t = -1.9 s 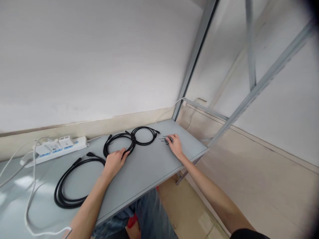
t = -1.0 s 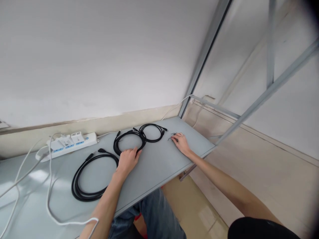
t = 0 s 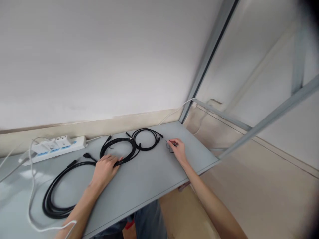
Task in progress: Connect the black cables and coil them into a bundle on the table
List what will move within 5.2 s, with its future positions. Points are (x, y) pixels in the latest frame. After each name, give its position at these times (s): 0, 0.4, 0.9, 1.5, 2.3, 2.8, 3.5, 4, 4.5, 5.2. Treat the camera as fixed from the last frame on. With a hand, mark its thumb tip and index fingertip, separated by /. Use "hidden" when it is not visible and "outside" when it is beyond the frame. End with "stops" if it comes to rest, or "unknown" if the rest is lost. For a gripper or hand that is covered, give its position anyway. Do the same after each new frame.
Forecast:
black twist tie: (169, 141) (168, 141) (174, 138) (119, 146) (115, 149) (125, 142) (117, 146) (121, 151) (120, 150) (119, 148)
left hand: (119, 161)/(115, 167) (118, 161)/(115, 167) (118, 159)/(114, 167) (117, 158)/(114, 165) (110, 152)/(112, 155) (122, 161)/(118, 161) (119, 159)/(117, 160) (119, 158)/(116, 163) (120, 161)/(117, 164) (119, 159)/(114, 164)
right hand: (168, 141)/(168, 143) (168, 141)/(168, 143) (175, 139)/(174, 140) (119, 145)/(120, 147) (120, 145)/(121, 147) (126, 139)/(128, 141) (122, 151)/(118, 151) (120, 152)/(117, 152) (118, 151)/(115, 153) (118, 148)/(119, 151)

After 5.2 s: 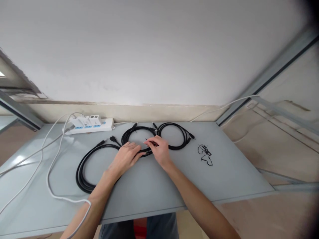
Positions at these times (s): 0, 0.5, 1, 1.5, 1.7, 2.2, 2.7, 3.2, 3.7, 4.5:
black twist tie: (147, 141) (146, 140) (142, 147) (142, 146) (141, 146) (146, 146) (140, 145) (141, 145) (145, 147) (148, 145)
left hand: (145, 152)/(138, 156) (145, 153)/(139, 156) (143, 151)/(137, 154) (142, 148)/(136, 152) (142, 148)/(136, 152) (142, 149)/(142, 151) (140, 147)/(141, 149) (141, 149)/(141, 151) stops
right hand: (145, 140)/(146, 144) (146, 139)/(149, 142) (144, 147)/(146, 152) (145, 147)/(143, 150) (146, 146)/(144, 149) (149, 146)/(150, 147) (146, 143)/(147, 145) (144, 146)/(147, 152) (153, 146)/(156, 150) (151, 148)/(153, 153)

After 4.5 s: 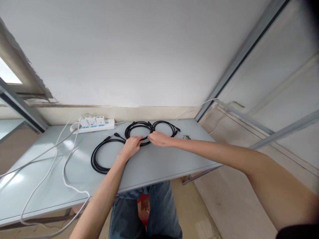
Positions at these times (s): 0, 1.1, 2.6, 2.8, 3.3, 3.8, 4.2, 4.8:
right hand: (149, 138)/(152, 142) (151, 133)/(147, 139) (145, 137)/(149, 141) (147, 137)/(149, 141) (146, 133)/(145, 137) (144, 138)/(145, 136) (148, 135)/(145, 142) (150, 136)/(147, 135)

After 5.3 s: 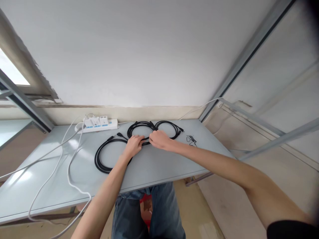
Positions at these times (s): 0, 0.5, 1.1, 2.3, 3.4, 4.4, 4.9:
coiled black cable: (142, 132) (141, 132) (148, 125) (110, 142) (101, 147) stops
coiled black cable: (113, 155) (113, 155) (113, 155) (153, 161) (146, 131) (137, 135) (137, 135)
black twist tie: (149, 137) (148, 135) hidden hidden (115, 146) stops
left hand: (144, 140)/(143, 142) (142, 138)/(142, 141) (137, 132)/(135, 142) (116, 153)/(115, 159) (153, 147)/(147, 149) (149, 147)/(143, 149) (149, 146)/(144, 149)
right hand: (151, 139)/(152, 141) (148, 135)/(148, 136) (170, 148)/(166, 140) (169, 165)/(168, 160) (159, 132)/(155, 129) (192, 144)/(190, 143) (196, 150)/(192, 148)

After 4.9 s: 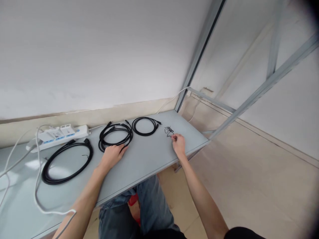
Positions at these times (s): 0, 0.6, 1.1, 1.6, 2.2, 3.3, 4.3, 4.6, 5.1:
coiled black cable: (116, 137) (114, 136) (114, 136) (113, 137) (114, 138) (111, 140) (111, 143) stops
black twist tie: (170, 136) (142, 143) (125, 131) (120, 135) (119, 138) (123, 135) (121, 142) hidden hidden
left hand: (127, 147)/(123, 150) (123, 143)/(120, 148) (123, 144)/(119, 150) (123, 143)/(119, 150) (124, 146)/(119, 148) (121, 143)/(115, 144) stops
right hand: (174, 139)/(170, 138) (148, 141)/(144, 142) (129, 132)/(126, 133) (124, 133)/(122, 134) (120, 135)/(124, 136) (124, 132)/(121, 134) (125, 142)/(119, 140) (123, 146)/(121, 142) (126, 143)/(120, 140)

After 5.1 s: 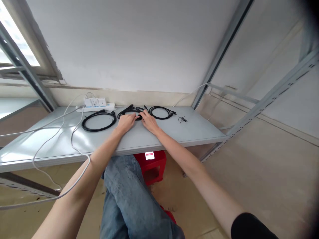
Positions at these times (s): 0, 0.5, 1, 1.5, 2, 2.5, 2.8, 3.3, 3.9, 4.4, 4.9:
left hand: (138, 117)/(135, 119) (137, 117)/(135, 119) (138, 119)/(135, 121) (138, 119)/(135, 123) (139, 121)/(138, 118) (140, 120)/(139, 120) stops
right hand: (143, 118)/(138, 115) (143, 118)/(138, 115) (142, 118)/(138, 117) (143, 119)/(142, 119) (145, 118)/(141, 118) (147, 118)/(144, 118) (143, 119)/(144, 117) (143, 117)/(143, 119) (143, 118)/(144, 120) (142, 119)/(141, 119) (139, 119)/(142, 118)

